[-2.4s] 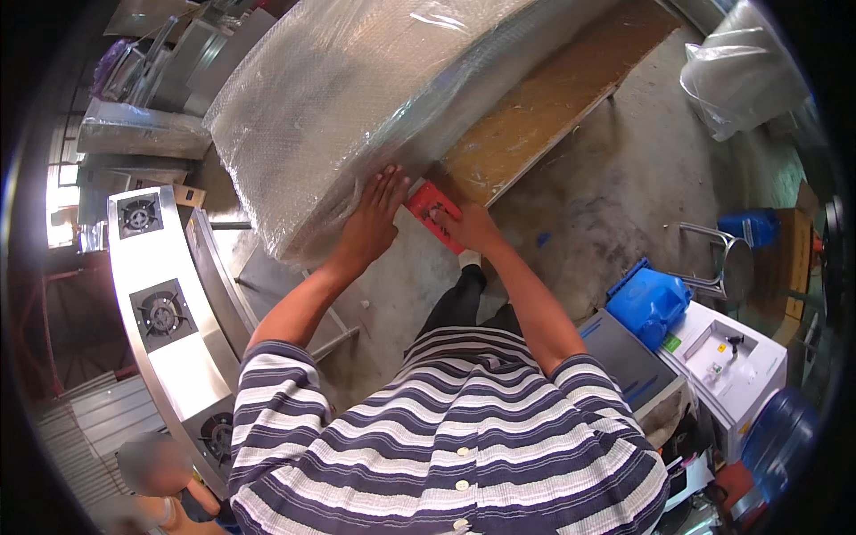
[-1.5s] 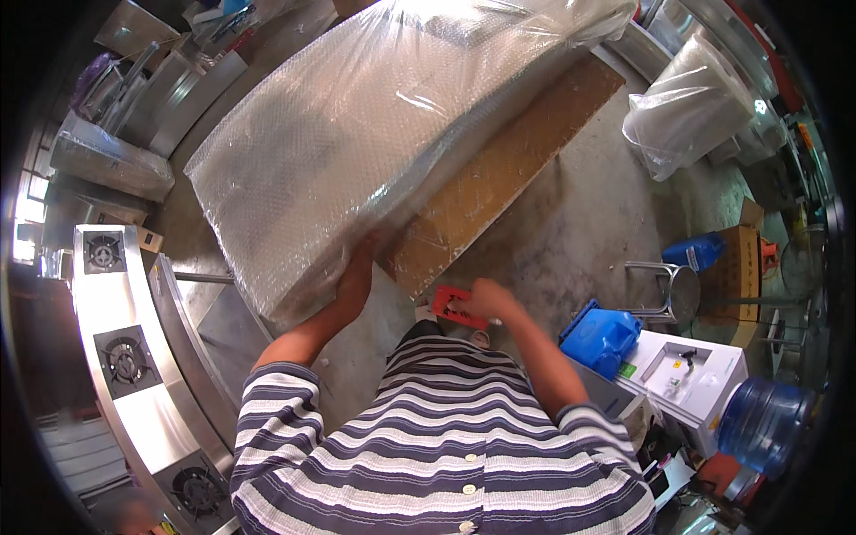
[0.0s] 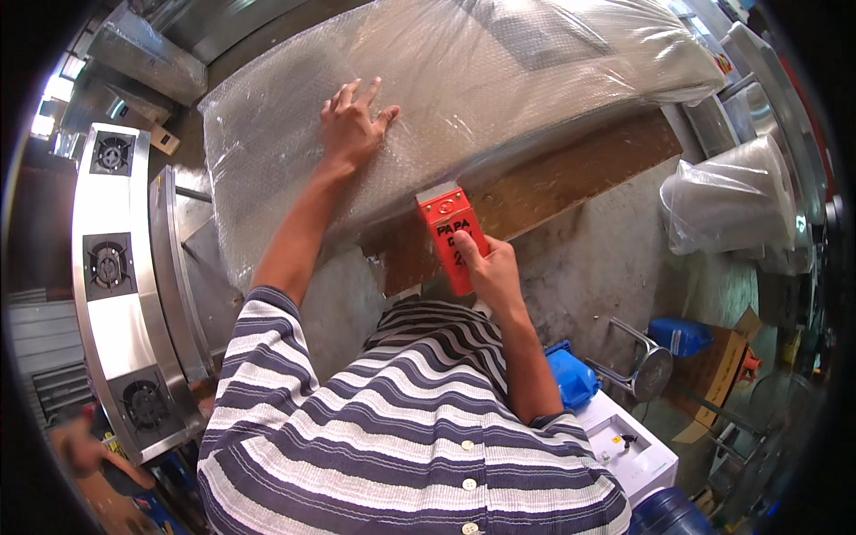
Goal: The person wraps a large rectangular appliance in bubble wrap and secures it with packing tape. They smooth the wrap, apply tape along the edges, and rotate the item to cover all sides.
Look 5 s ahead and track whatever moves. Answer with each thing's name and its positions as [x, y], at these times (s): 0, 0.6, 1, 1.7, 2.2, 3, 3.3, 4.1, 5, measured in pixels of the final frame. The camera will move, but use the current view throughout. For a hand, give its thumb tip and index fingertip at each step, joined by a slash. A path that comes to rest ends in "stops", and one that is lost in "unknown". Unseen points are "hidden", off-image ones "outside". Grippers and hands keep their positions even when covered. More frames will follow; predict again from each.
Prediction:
red packing tape dispenser: [453, 237] [464, 247] [455, 239] [458, 259] [471, 225] [615, 293] [663, 264] [721, 175] [664, 47]
left hand: [397, 120]/[378, 77] [405, 185]/[414, 161] [410, 193]/[412, 160] [425, 241]/[440, 204] [420, 226]/[434, 199] [584, 74]/[543, 45] [621, 78]/[574, 51] [709, 74]/[685, 61] [661, 2]/outside
right hand: [458, 233]/[455, 249] [467, 249]/[466, 256] [458, 244]/[463, 246] [456, 253]/[463, 259] [453, 244]/[463, 234] [614, 289]/[617, 299] [666, 257]/[663, 273] [723, 171]/[719, 181] [663, 42]/[666, 52]

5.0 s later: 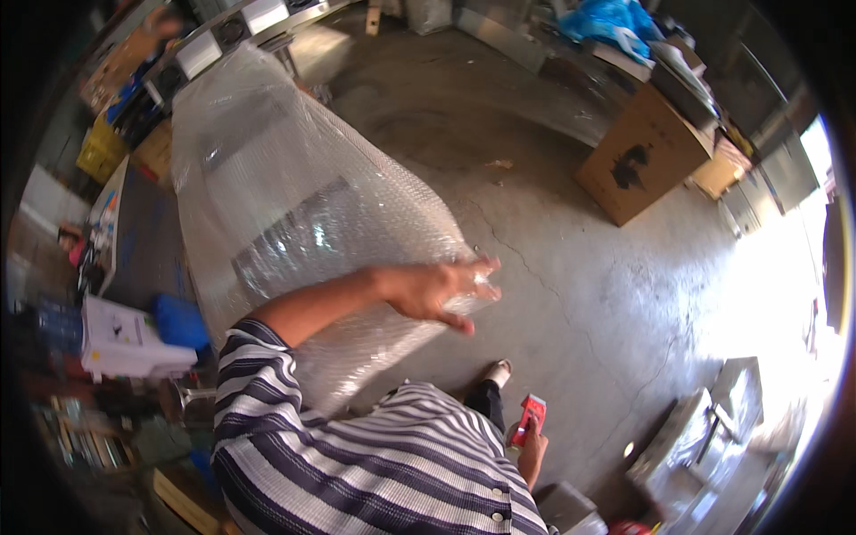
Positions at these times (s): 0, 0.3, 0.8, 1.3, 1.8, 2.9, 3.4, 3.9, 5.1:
red packing tape dispenser: [530, 420] [595, 303] [561, 197] [480, 112] [361, 53] [313, 45] [284, 42] [276, 49] [274, 51]
left hand: [467, 314]/[485, 275] [433, 202]/[400, 188] [505, 145]/[488, 148] [430, 153]/[419, 178] [259, 53]/[254, 57] [256, 60]/[241, 62] [263, 37]/[258, 46] [231, 62]/[230, 66] [259, 68]/[259, 66]
right hand: [536, 417]/[525, 428] [599, 296]/[595, 312] [560, 189]/[563, 203] [477, 102]/[480, 115] [360, 48]/[362, 54] [311, 42]/[316, 48] [287, 38]/[284, 43] [276, 45]/[280, 50] [274, 47]/[280, 52]

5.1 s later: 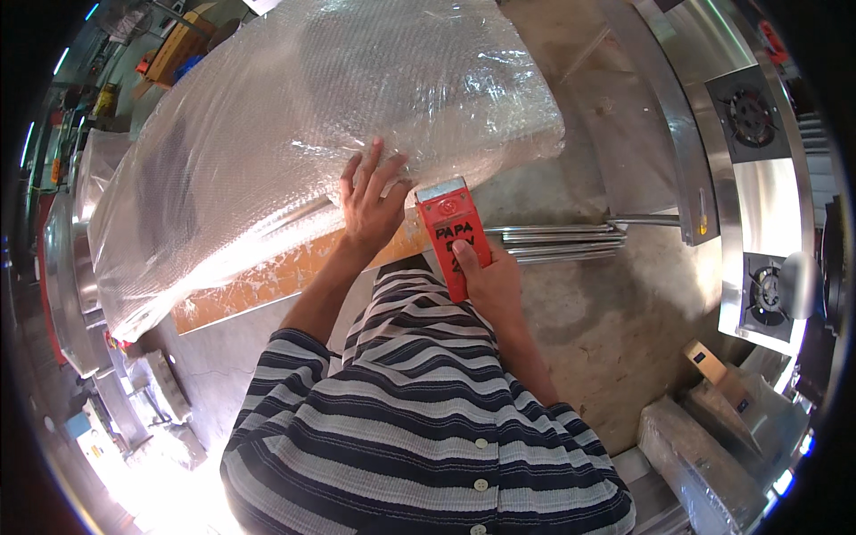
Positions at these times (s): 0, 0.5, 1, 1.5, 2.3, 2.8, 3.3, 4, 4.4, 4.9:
red packing tape dispenser: [455, 237] [441, 229] [444, 242] [470, 267] [330, 319] [301, 270] [312, 276] [320, 292] [338, 285] [331, 267]
left hand: [406, 185]/[403, 188] [402, 184]/[396, 187] [420, 233]/[451, 199] [412, 211]/[437, 191] [304, 286]/[320, 276] [272, 125]/[262, 90] [271, 178]/[261, 152] [279, 234]/[274, 245] [277, 236]/[269, 243] [311, 277]/[320, 241]
right hand: [456, 244]/[457, 251] [440, 238]/[444, 236] [441, 236]/[447, 238] [469, 270]/[478, 262] [322, 334]/[343, 315] [291, 269]/[311, 278] [304, 283]/[322, 287] [313, 301]/[328, 302] [332, 291]/[348, 294] [319, 269]/[340, 269]

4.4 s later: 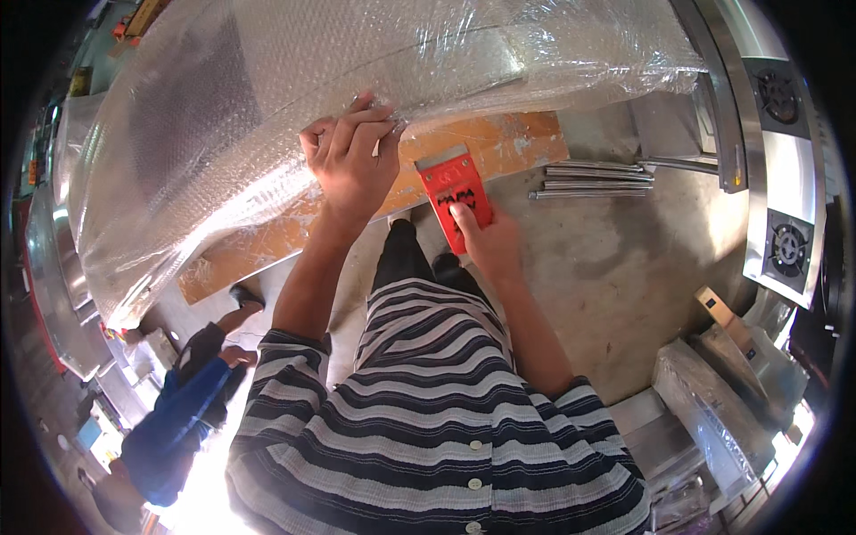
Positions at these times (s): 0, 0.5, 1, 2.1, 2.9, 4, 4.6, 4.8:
red packing tape dispenser: [456, 198] [437, 177] [469, 201] [519, 152] [525, 164] [496, 161] [497, 217] [494, 245]
left hand: [390, 126]/[387, 131] [420, 189]/[448, 136] [388, 147]/[430, 113] outside [466, 102]/[479, 47] [494, 158]/[520, 112] [486, 121]/[498, 108] [475, 119]/[482, 109]
right hand: [454, 205]/[464, 210] [430, 178]/[440, 182] [443, 190]/[471, 189] [529, 165]/[524, 169] [535, 166]/[520, 185] [488, 141]/[486, 148] [494, 208]/[512, 209] [488, 242]/[504, 252]

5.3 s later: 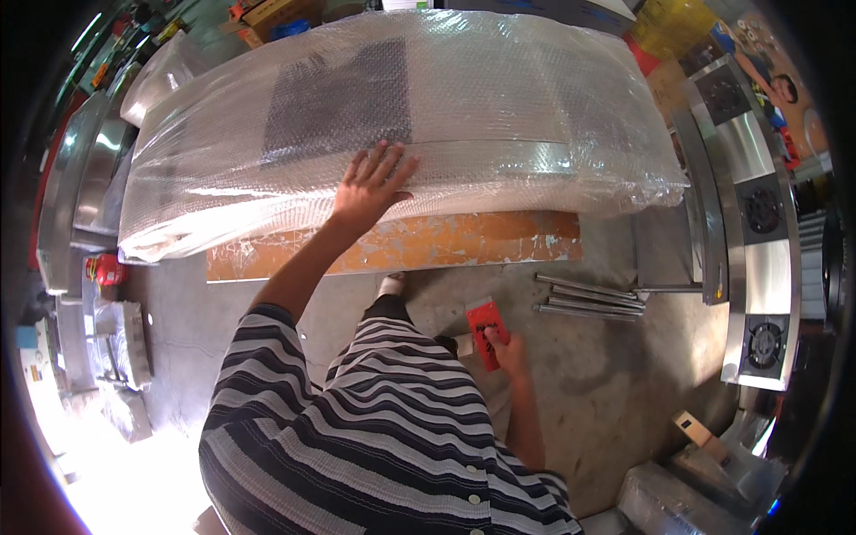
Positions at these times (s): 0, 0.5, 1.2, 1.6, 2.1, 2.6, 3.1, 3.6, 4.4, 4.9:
red packing tape dispenser: [488, 333] [404, 302] [415, 243] [422, 244] [420, 265] [417, 241] [444, 253] [389, 351] [226, 278] [231, 258]
left hand: [409, 200]/[414, 159] [388, 249]/[398, 258] [417, 114]/[417, 108] [391, 195]/[418, 150] [401, 194]/[408, 169] [395, 255]/[436, 233] [414, 222]/[433, 205] [397, 285]/[412, 258] [207, 155]/[213, 150] [217, 215]/[218, 201]
right hand: [487, 331]/[492, 340] [397, 314]/[413, 303] [410, 237]/[416, 259] [424, 242]/[422, 259] [418, 265]/[419, 277] [414, 236]/[416, 245] [432, 244]/[451, 245] [384, 351]/[389, 367] [219, 280]/[235, 288] [224, 252]/[238, 273]

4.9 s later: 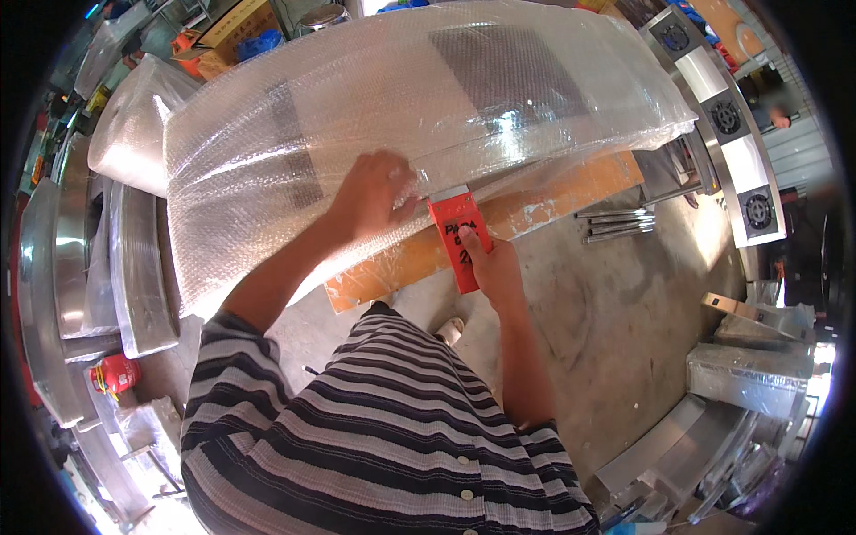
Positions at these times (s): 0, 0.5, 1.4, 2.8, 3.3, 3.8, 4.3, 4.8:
red packing tape dispenser: [461, 237] [466, 243] [459, 244] [438, 237] [442, 253] [479, 283] [450, 341] [461, 368]
left hand: [407, 196]/[412, 177] [398, 220]/[406, 205] [411, 220]/[406, 201] [404, 208]/[400, 212] [429, 237]/[442, 216] [457, 232]/[457, 209] [429, 275]/[424, 231] [415, 250]/[415, 204]
right hand: [464, 230]/[463, 255] [469, 236]/[470, 260] [464, 237]/[461, 261] [439, 239]/[436, 242] [437, 246]/[449, 265] [469, 281]/[494, 281] [445, 329]/[457, 337] [475, 367]/[454, 367]

